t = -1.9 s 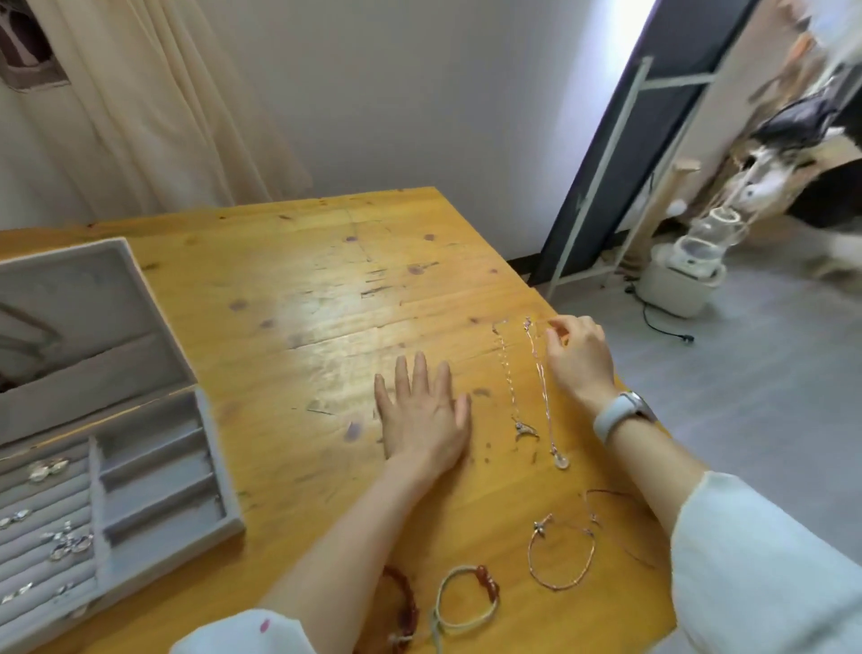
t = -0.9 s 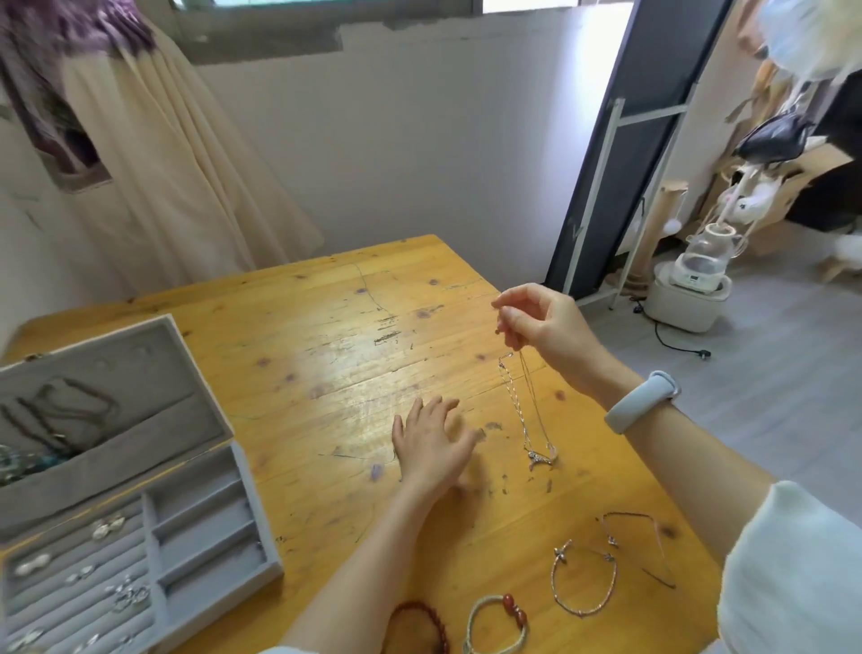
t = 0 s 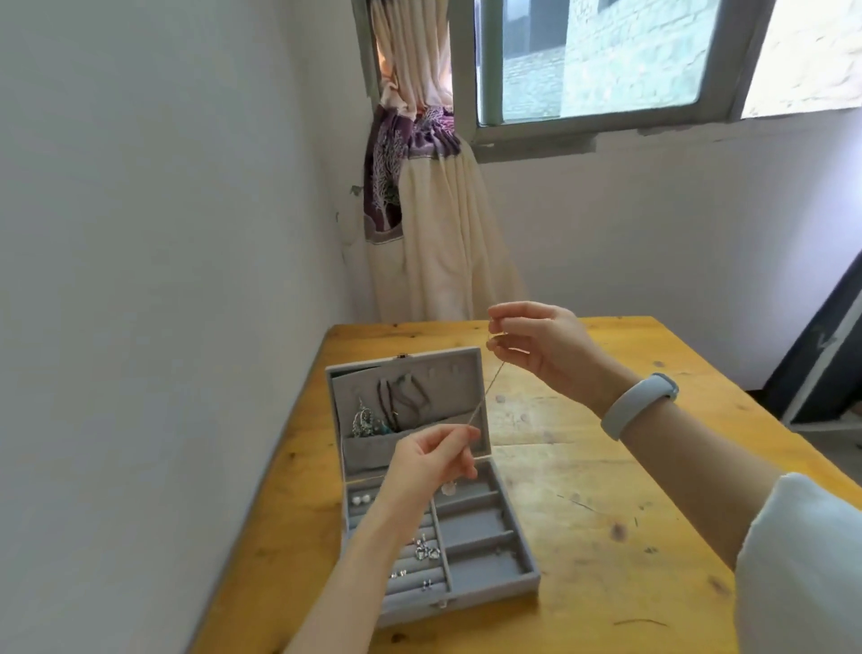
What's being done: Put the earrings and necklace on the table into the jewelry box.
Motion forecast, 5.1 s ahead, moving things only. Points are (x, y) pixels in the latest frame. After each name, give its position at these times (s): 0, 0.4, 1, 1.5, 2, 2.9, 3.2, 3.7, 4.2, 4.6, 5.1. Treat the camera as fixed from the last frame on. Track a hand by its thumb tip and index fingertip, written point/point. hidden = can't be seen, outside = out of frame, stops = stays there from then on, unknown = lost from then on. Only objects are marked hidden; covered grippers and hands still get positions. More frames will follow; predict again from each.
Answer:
silver necklace with round pendant: (482, 401) (454, 414) (472, 420) (460, 438) (452, 408) (448, 354) (462, 360) (445, 345) (449, 375) (457, 386) (452, 387)
left hand: (467, 431)/(481, 438) (430, 436)/(436, 440) (432, 423)/(441, 432) (456, 388)/(460, 397) (453, 353)/(455, 363) (429, 395)/(432, 380) (444, 443)/(437, 421) (443, 459)/(437, 447) (441, 456)/(434, 435) (439, 455)/(434, 432) (437, 447)/(435, 433)
right hand: (498, 324)/(485, 313) (506, 349)/(502, 342) (533, 347)/(529, 346) (511, 428)/(500, 429) (450, 433)/(449, 445) (469, 269)/(466, 276) (459, 272)/(455, 277) (453, 257)/(447, 261) (448, 326)/(445, 336) (462, 361)/(460, 373) (457, 358)/(467, 365)

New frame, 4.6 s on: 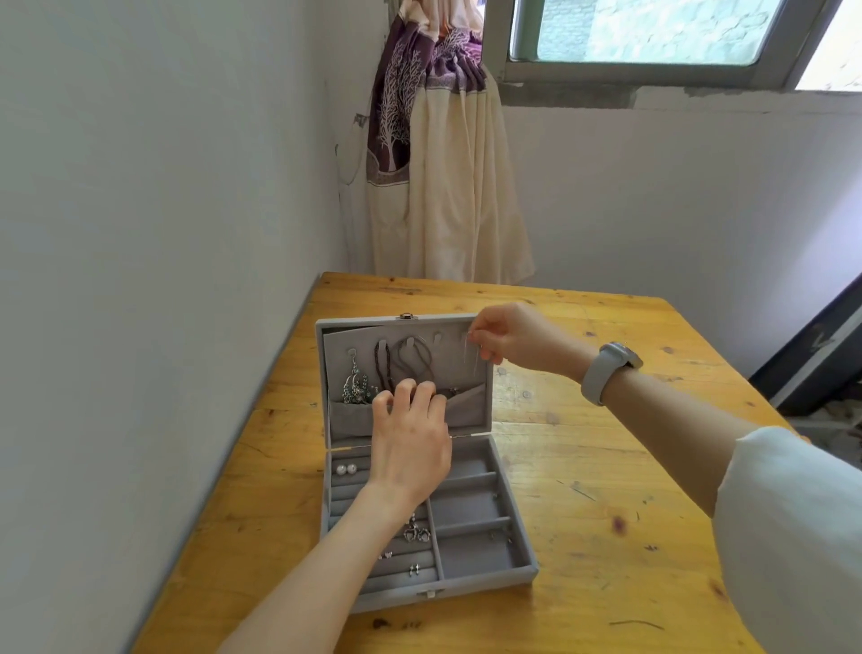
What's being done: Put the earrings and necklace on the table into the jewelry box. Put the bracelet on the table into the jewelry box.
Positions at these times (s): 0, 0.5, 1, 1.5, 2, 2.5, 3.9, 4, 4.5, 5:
red bead bracelet: outside outside outside outside outside outside (772, 588) (753, 568) (466, 456) (458, 464)
pale cord bracelet with red beads: hidden hidden hidden hidden hidden outside outside (677, 627) (407, 483) (436, 479)
left hand: (436, 429)/(433, 405) (435, 421)/(434, 405) (435, 426)/(438, 409) (434, 431)/(438, 408) (428, 422)/(431, 401) (573, 529)/(574, 492) outside (653, 593)/(654, 610) (417, 459)/(424, 452) (424, 477)/(437, 453)
right hand: (474, 330)/(471, 343) (469, 326)/(478, 334) (472, 318)/(484, 325) (477, 353)/(473, 346) (491, 412)/(476, 389) (603, 510)/(582, 498) (779, 559)/(777, 548) (742, 539)/(729, 510) (488, 434)/(474, 424) (479, 444)/(464, 441)

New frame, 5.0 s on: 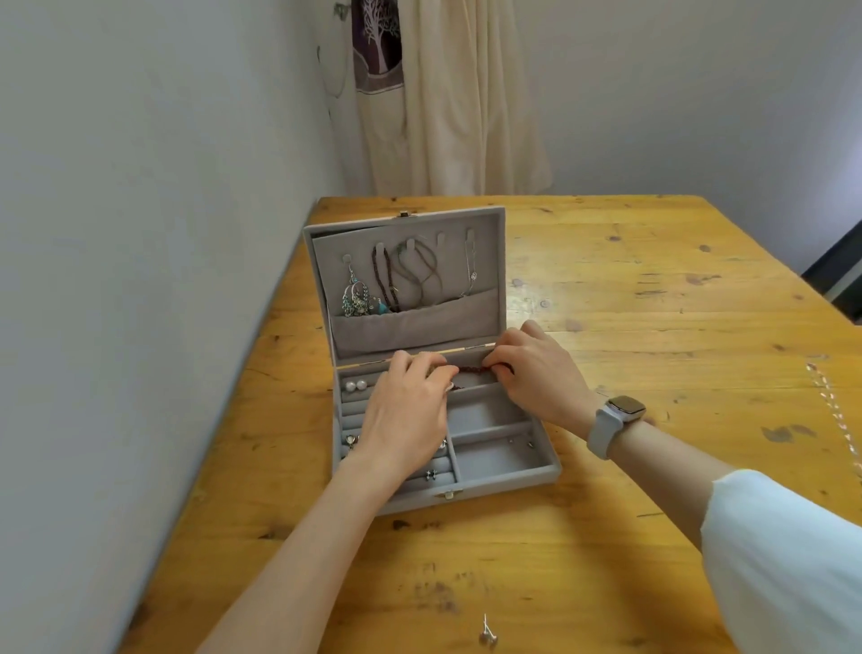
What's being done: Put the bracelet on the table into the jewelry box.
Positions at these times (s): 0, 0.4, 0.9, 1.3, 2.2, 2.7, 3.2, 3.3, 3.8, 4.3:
pale cord bracelet with red beads: (448, 384) (433, 377) (444, 371) (466, 360) (467, 371) (475, 369) (478, 374) stops
left hand: (437, 386)/(450, 362) (427, 353)/(450, 344) (447, 356)/(453, 355) (452, 347)/(456, 346) (447, 366)/(445, 360) (462, 383)/(457, 380) (457, 396)/(455, 394) (453, 402)/(456, 392) (669, 444)/(660, 404) (852, 577)/(827, 513)
right hand: (494, 352)/(479, 351) (509, 357)/(492, 338) (460, 379)/(443, 364) (479, 369)/(482, 368) (495, 363)/(493, 360) (518, 389)/(499, 389) (519, 389)/(496, 375) (520, 390)/(497, 375) (707, 441)/(674, 420) outside

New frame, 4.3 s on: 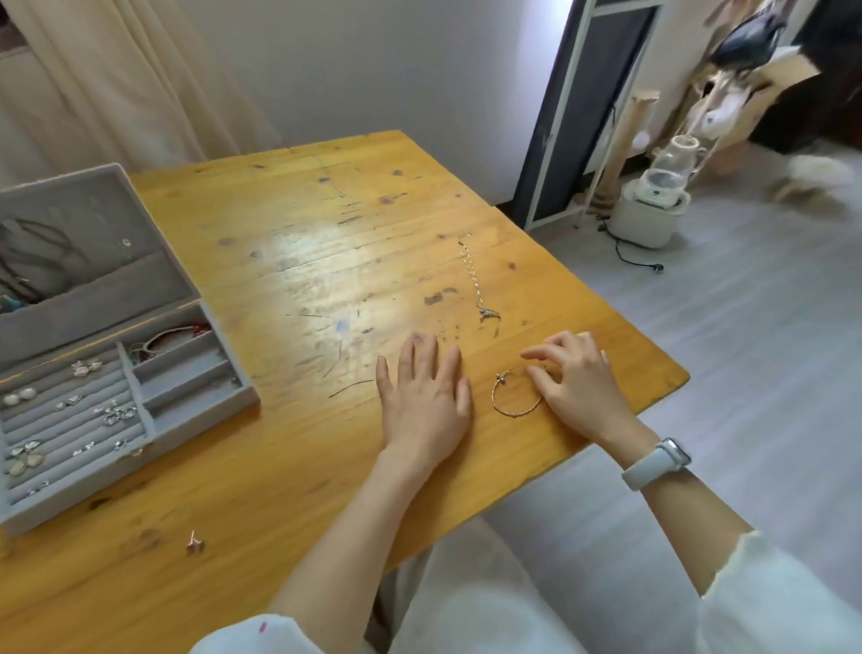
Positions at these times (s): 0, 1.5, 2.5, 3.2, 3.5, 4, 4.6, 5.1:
silver bangle bracelet: (516, 394) (186, 371) hidden (181, 368) stops
silver necklace with whale-tail pendant: (474, 279) (474, 279) (474, 279) (470, 267) (455, 263) (449, 239) (420, 207) (416, 207)
left hand: (463, 372)/(454, 339) (159, 375)/(163, 362) (165, 342)/(160, 322) (393, 318)/(381, 294) (412, 295)/(403, 236) (429, 254)/(439, 264) (383, 204)/(384, 206) (386, 209)/(377, 183)
right hand: (527, 366)/(520, 356) (224, 345)/(212, 350) (260, 317)/(247, 313) (485, 287)/(490, 292) (444, 236)/(444, 245) (470, 225)/(467, 230) (462, 195)/(454, 190) (477, 191)/(472, 177)

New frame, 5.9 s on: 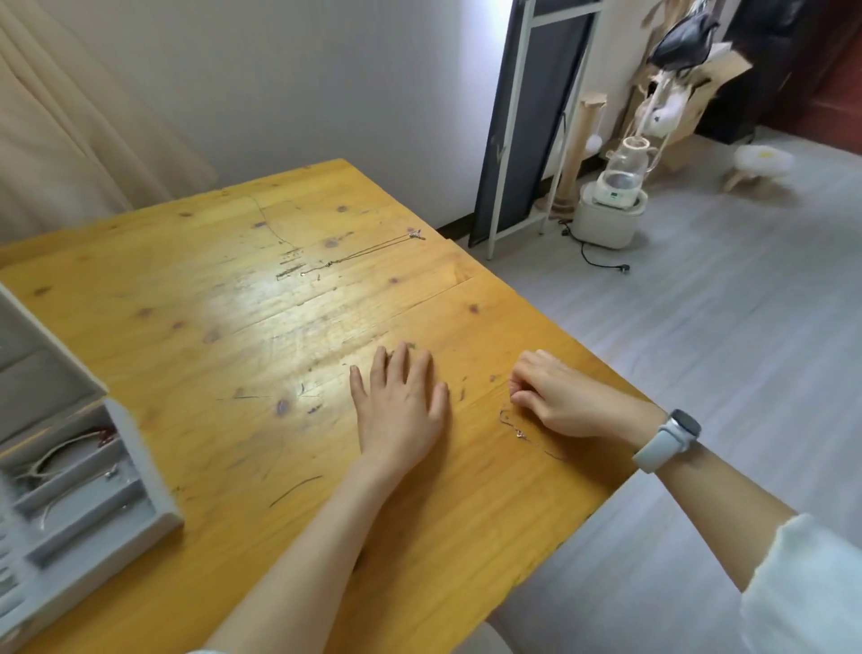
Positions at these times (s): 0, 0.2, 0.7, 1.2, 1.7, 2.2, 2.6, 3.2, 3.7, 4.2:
thin chain bracelet: (517, 421) (487, 382) (403, 268) (388, 261) stops
small silver earring: outside outside outside outside outside outside outside outside outside (307, 392)
small silver earring: outside outside outside outside outside outside outside outside (150, 652) (379, 342)
left hand: (442, 377)/(428, 345) (410, 357)/(424, 344) (385, 273)/(400, 280) (355, 254)/(363, 255) (370, 273)/(368, 278) (361, 271)/(355, 250) (229, 370)/(229, 350) outside outside (303, 393)/(310, 390)
right hand: (508, 391)/(512, 396) (465, 359)/(466, 363) (403, 249)/(398, 245) (404, 236)/(399, 240) (423, 251)/(415, 244) (411, 261)/(403, 245) (316, 371)/(295, 355) outside (152, 648)/(154, 643) (378, 342)/(376, 334)

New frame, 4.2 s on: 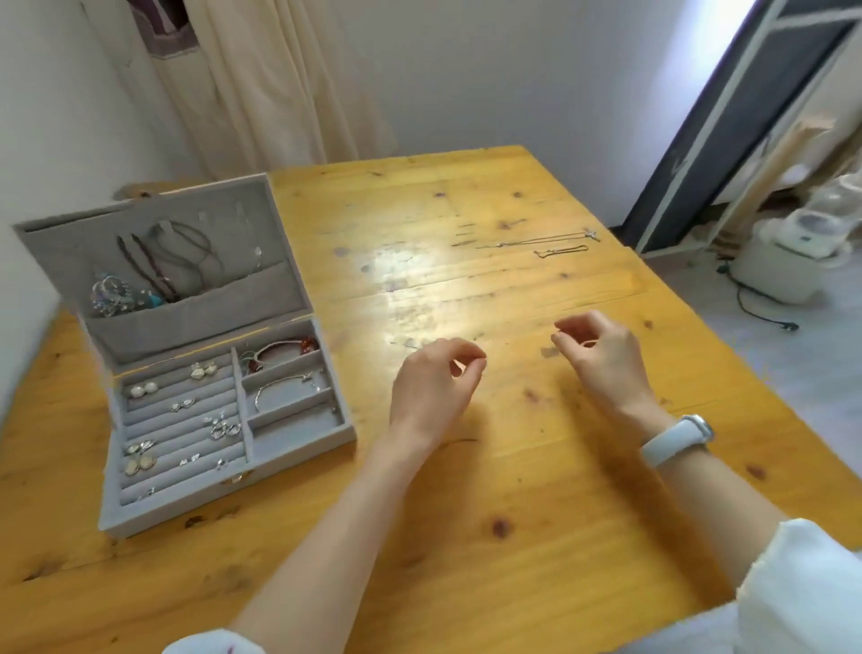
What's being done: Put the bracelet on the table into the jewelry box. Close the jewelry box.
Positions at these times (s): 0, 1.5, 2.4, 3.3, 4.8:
gray jewelry box: (195, 351) (195, 351) (195, 351) (203, 349) (230, 402)
small silver earring: (483, 359) (592, 263) hidden hidden hidden
small silver earring: (555, 332) (599, 267) hidden hidden hidden
left hand: (479, 359)/(486, 358) (584, 254)/(591, 258) (509, 289)/(506, 284) (37, 257)/outside (184, 522)/(42, 479)
right hand: (554, 332)/(552, 323) (602, 258)/(600, 262) (559, 284)/(548, 275) (137, 202)/(118, 185) (241, 470)/(217, 422)

